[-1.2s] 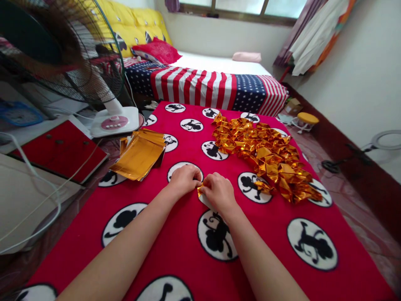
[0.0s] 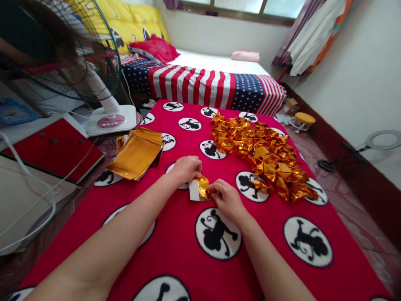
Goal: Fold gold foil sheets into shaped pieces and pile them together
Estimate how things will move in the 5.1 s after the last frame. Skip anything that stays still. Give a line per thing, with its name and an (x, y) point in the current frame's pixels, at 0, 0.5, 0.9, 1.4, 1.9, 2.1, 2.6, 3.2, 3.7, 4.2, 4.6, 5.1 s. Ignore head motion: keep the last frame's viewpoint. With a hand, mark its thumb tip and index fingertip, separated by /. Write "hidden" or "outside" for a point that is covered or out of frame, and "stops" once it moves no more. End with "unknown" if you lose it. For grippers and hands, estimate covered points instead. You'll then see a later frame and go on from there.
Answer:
folded gold foil sheet: (200, 188) (202, 191) (202, 190) (203, 188) (203, 183) stops
left hand: (198, 175)/(198, 172) (202, 190)/(206, 183) (202, 194)/(208, 188) (202, 200)/(203, 197) (203, 192)/(203, 193) (202, 200)/(204, 192) (199, 196)/(205, 191) (201, 199)/(201, 197) (199, 194)/(199, 197) (200, 194)/(199, 198) (199, 192)/(198, 197) (197, 191)/(197, 197)
right hand: (214, 194)/(207, 194) (213, 196)/(204, 196) (210, 198)/(203, 199) (209, 200)/(202, 200) (209, 199)/(204, 197) (210, 196)/(203, 195) (214, 193)/(204, 187) (207, 196)/(202, 196) (209, 193)/(207, 196) (210, 191)/(209, 196) (208, 190)/(209, 194) (206, 189)/(208, 193)

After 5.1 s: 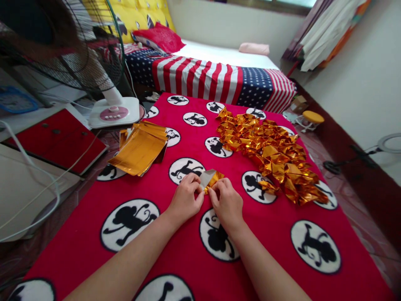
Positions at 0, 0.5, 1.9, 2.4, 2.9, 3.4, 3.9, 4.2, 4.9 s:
left hand: (202, 190)/(202, 196) (202, 191)/(203, 193) (202, 191)/(207, 193) (199, 185)/(204, 186) (198, 191)/(207, 188) (199, 184)/(206, 185) (205, 187)/(209, 188) (205, 189)/(208, 192) (205, 183)/(205, 184)
right hand: (211, 188)/(213, 192) (211, 188)/(213, 192) (210, 186)/(215, 187) (209, 180)/(207, 184) (213, 180)/(209, 185) stops

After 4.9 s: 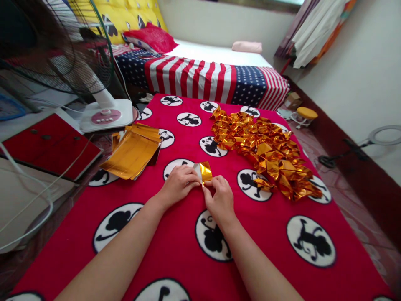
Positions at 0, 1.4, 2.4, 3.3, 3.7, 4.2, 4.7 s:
left hand: (200, 183)/(200, 185) (199, 180)/(196, 183) (200, 182)/(195, 183) (199, 181)/(196, 181) (199, 182)/(196, 181) (196, 181)/(195, 182) (185, 171)/(190, 169)
right hand: (206, 187)/(205, 186) (207, 187)/(205, 187) (207, 187)/(205, 187) (206, 184)/(205, 187) (204, 184)/(206, 186) (205, 187)/(205, 186) (221, 177)/(214, 180)

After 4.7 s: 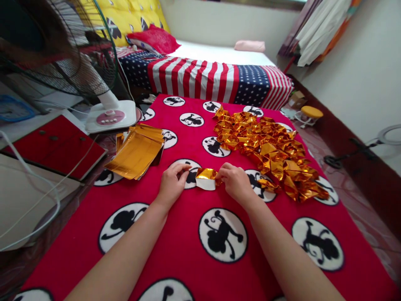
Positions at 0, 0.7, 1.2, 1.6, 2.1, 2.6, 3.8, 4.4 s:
left hand: (188, 172)/(192, 169) (199, 184)/(203, 180) (201, 179)/(200, 179) (200, 179)/(200, 172) (202, 181)/(205, 179) (204, 181)/(202, 179) (202, 178)/(202, 179) (200, 180)/(201, 180)

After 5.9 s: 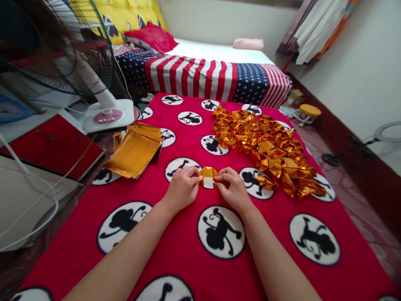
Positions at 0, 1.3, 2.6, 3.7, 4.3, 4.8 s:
folded gold foil sheet: (209, 176) (209, 174) (209, 172) (202, 170) (203, 166) (206, 164)
left hand: (199, 181)/(204, 182) (202, 177)/(204, 178) (200, 172)/(200, 172) (203, 171)/(203, 169) (198, 165)/(200, 164) (199, 162)/(199, 166)
right hand: (219, 181)/(214, 181) (216, 184)/(213, 181) (217, 173)/(217, 173) (212, 169)/(212, 169) (212, 166)/(210, 168) (216, 165)/(215, 175)

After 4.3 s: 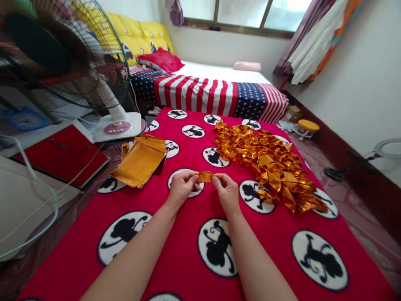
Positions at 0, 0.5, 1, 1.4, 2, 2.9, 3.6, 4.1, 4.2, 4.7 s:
left hand: (200, 176)/(202, 176) (201, 174)/(201, 177) (204, 174)/(203, 177) (210, 180)/(206, 185) (203, 174)/(206, 184) (203, 177)/(202, 171) (205, 179)/(204, 177) (206, 179)/(203, 182) (207, 180)/(202, 185) (206, 180)/(204, 168)
right hand: (214, 178)/(212, 180) (217, 177)/(216, 186) (214, 177)/(215, 187) (215, 176)/(216, 186) (214, 177)/(210, 180) (213, 176)/(215, 169) (207, 181)/(208, 179) (204, 181)/(206, 178) (205, 182)/(207, 182) (211, 178)/(213, 176)

